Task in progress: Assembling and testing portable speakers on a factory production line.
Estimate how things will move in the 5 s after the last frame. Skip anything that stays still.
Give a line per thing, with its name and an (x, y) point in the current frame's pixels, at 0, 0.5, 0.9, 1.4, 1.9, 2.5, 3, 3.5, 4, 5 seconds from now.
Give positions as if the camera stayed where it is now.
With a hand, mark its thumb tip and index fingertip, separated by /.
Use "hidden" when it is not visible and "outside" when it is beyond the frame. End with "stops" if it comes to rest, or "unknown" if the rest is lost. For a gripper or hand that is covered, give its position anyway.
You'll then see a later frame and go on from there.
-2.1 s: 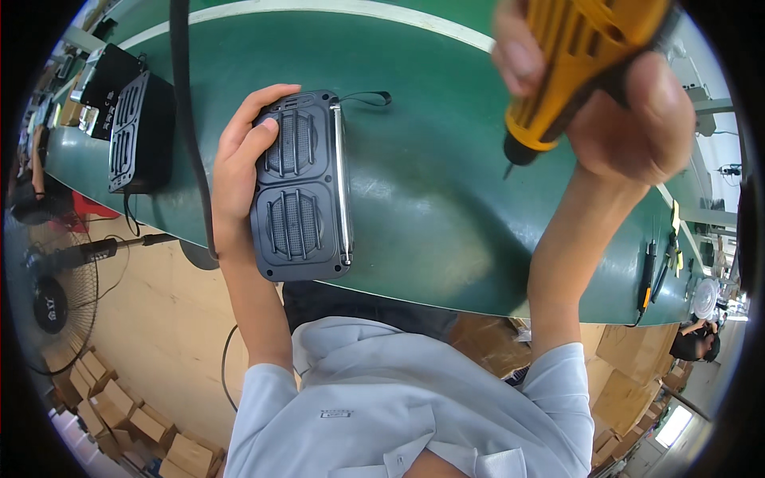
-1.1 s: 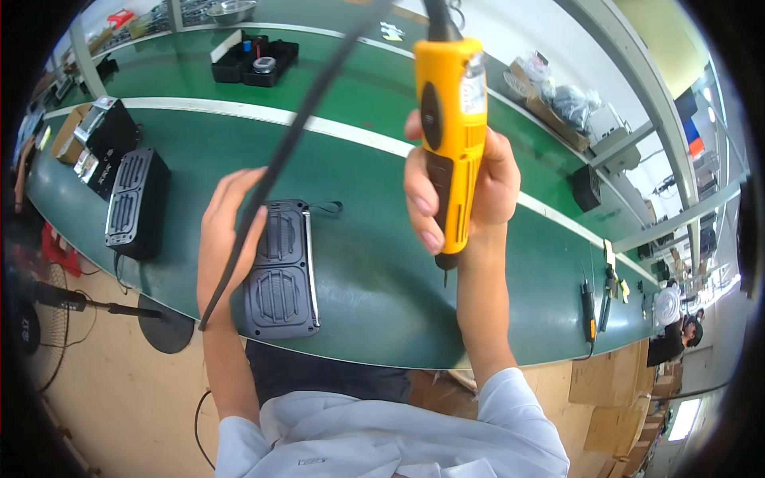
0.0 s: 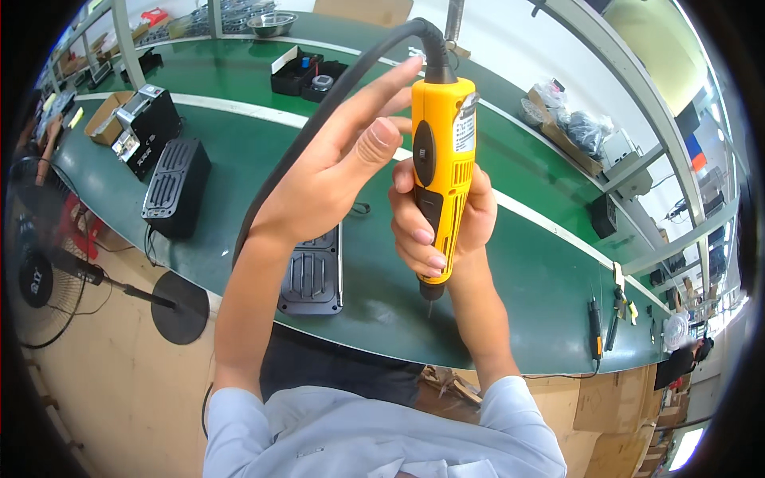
yellow electric screwdriver: (442, 179) (415, 169) (426, 142) (416, 158) (423, 164) (428, 167) (385, 194) (397, 185) (403, 189) (395, 169)
assembled black portable speaker: (314, 261) (311, 257) (308, 256) (309, 257) (303, 261) (303, 261) (297, 266) (312, 259) stops
left hand: (400, 127)/(413, 56) (319, 221)/(329, 203) (321, 224)/(332, 207) (324, 227)/(329, 202) (323, 226)/(328, 202) (327, 226)/(328, 206) (333, 224)/(328, 208) (339, 226)/(340, 203) (335, 225)/(335, 205) (332, 222)/(330, 202)
right hand: (473, 154)/(385, 173) (457, 172)/(361, 166) (471, 157)/(379, 133) (494, 206)/(374, 133) (513, 218)/(383, 141) (510, 195)/(399, 125) (449, 242)/(355, 171) (451, 235)/(373, 166) (438, 249)/(369, 172) (443, 235)/(357, 161)

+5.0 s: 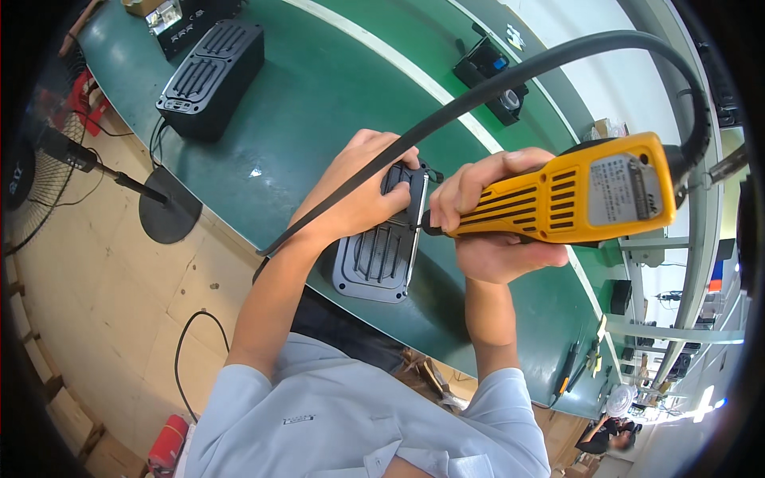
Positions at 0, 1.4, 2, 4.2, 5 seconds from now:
yellow electric screwdriver: (556, 198) (587, 168) (633, 162) (624, 160) (593, 234)
assembled black portable speaker: (381, 232) (372, 235) (366, 218) (372, 185) (353, 206)
left hand: (402, 184)/(408, 161) (397, 196)/(380, 151) (359, 290)/(324, 235) (320, 220)/(364, 193) (317, 249)/(307, 190)
right hand: (571, 296)/(507, 156) (620, 213)/(552, 123) (639, 210)/(578, 142) (623, 209)/(583, 138) (656, 239)/(585, 175)

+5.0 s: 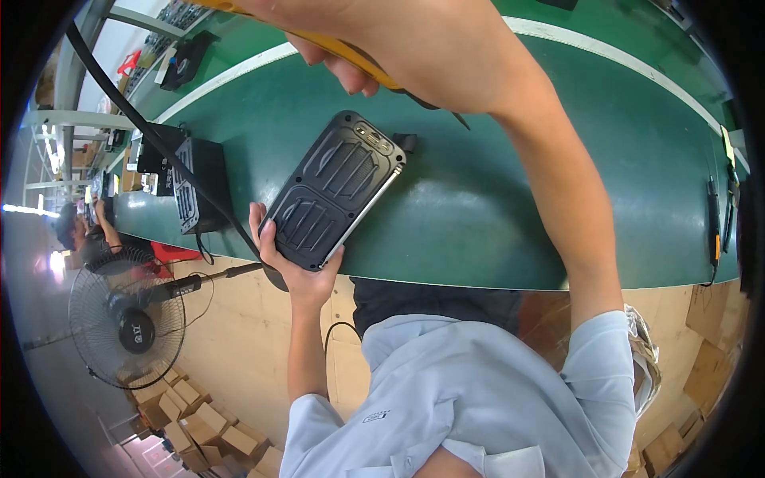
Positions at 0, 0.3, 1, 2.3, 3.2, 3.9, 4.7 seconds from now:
yellow electric screwdriver: (329, 45) (323, 46) outside hidden hidden (266, 3) (396, 57)
assembled black portable speaker: (331, 191) (315, 175) (288, 141) (245, 122) (272, 131) (310, 171) (329, 196)
left hand: (340, 241)/(266, 220) (332, 225)/(263, 205) (323, 175)/(242, 173) (250, 176)/(253, 141) (274, 166)/(268, 122) (249, 210)/(239, 146) (283, 231)/(267, 191)
right hand: outside/(247, 30) outside/(250, 35) outside/(261, 22) unknown

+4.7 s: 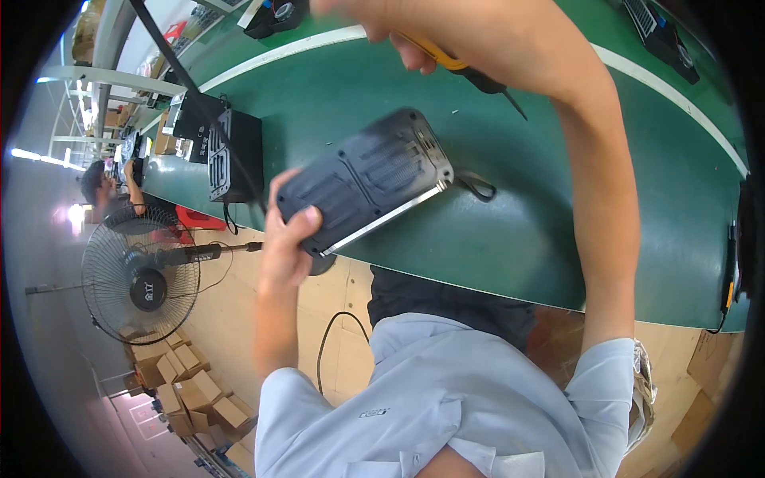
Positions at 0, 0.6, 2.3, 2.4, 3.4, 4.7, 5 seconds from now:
yellow electric screwdriver: (442, 55) (253, 103) stops
speaker housing with solar panel: (646, 24) (646, 24) (565, 214) (565, 212) (558, 215) (561, 223) (563, 224)
black speaker cover with driver: (675, 57) (675, 57) (625, 200) (624, 196) (617, 209) (618, 218) (619, 218)
left hand: (311, 210)/(301, 170) (360, 239)/(301, 210) (479, 260)/(502, 239) (487, 257)/(512, 234) (606, 118)/(624, 89) (615, 140)/(616, 90) (613, 137)/(617, 91)
right hand: outside (376, 60)/(381, 14) (586, 228)/(601, 220) (584, 221)/(598, 214) (576, 219)/(592, 223) (580, 230)/(594, 232) (582, 231)/(595, 232)

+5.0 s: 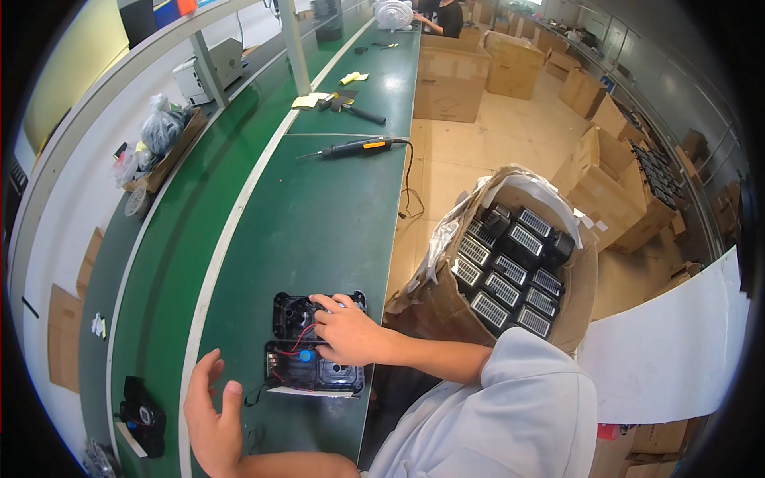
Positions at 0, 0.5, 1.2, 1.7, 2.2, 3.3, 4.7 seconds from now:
left hand: (234, 381)/(214, 355) (236, 405)/(216, 378) outside outside outside (346, 442)/(330, 439) (191, 340)/(178, 338)
right hand: (322, 347)/(325, 333) (316, 351)/(320, 337) (326, 323)/(328, 314) (250, 351)/(242, 344) (259, 411)/(246, 415) (353, 438)/(345, 433) (344, 268)/(343, 258)

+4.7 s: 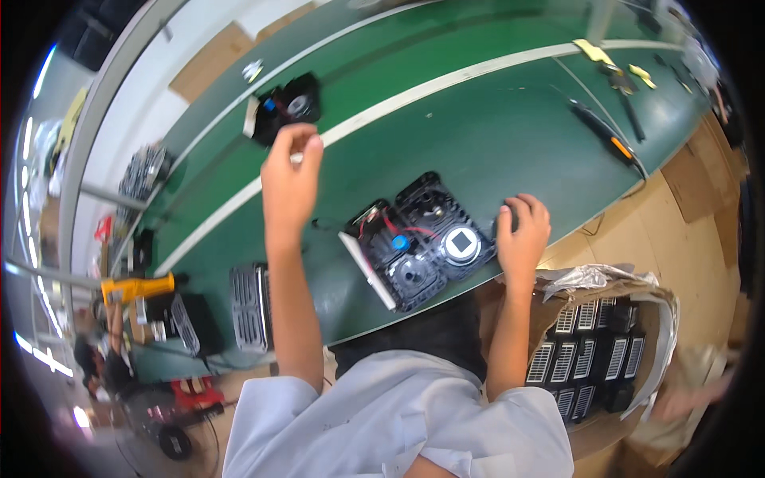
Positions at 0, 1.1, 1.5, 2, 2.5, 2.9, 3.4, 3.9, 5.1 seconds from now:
speaker housing with solar panel: (392, 257) (384, 253) (385, 245) (391, 255) (420, 248) (425, 244) (396, 247) (405, 254) (397, 254)
black speaker cover with driver: (446, 226) (464, 243) (453, 223) (381, 211) (406, 215) (391, 222) (367, 231) (351, 239) (359, 234)
left hand: (319, 140)/(309, 129) (366, 268)/(349, 237) (385, 266)/(360, 234) (358, 216)/(368, 199) (388, 226)/(408, 225) (394, 217)/(406, 212) (354, 215)/(359, 208) (379, 245)/(378, 232) (378, 241)/(376, 231)
right hand: (505, 211)/(512, 202) (496, 206)/(471, 211) (494, 185)/(473, 187) (421, 173)/(410, 153) (428, 188)/(436, 151) (406, 209)/(416, 156) (397, 224)/(393, 164) (398, 243)/(375, 185) (385, 260)/(371, 193)

